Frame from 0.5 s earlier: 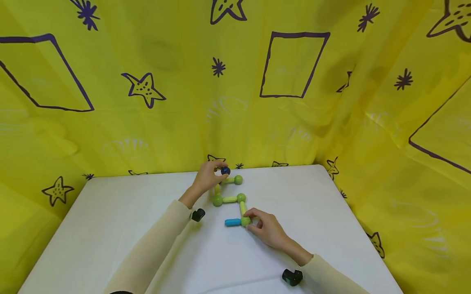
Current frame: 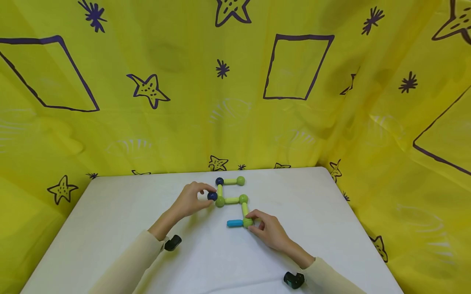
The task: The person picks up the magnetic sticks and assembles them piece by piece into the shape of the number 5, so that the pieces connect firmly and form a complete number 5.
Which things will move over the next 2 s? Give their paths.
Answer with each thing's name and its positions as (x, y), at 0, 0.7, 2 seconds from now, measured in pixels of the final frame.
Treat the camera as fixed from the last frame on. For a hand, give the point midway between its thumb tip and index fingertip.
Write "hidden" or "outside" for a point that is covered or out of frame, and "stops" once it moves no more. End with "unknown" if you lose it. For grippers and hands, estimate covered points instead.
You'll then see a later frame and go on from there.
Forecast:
dark blue magnetic ball: (212, 196) (215, 221) (221, 223)
left hand: (218, 198) (219, 224) (227, 225)

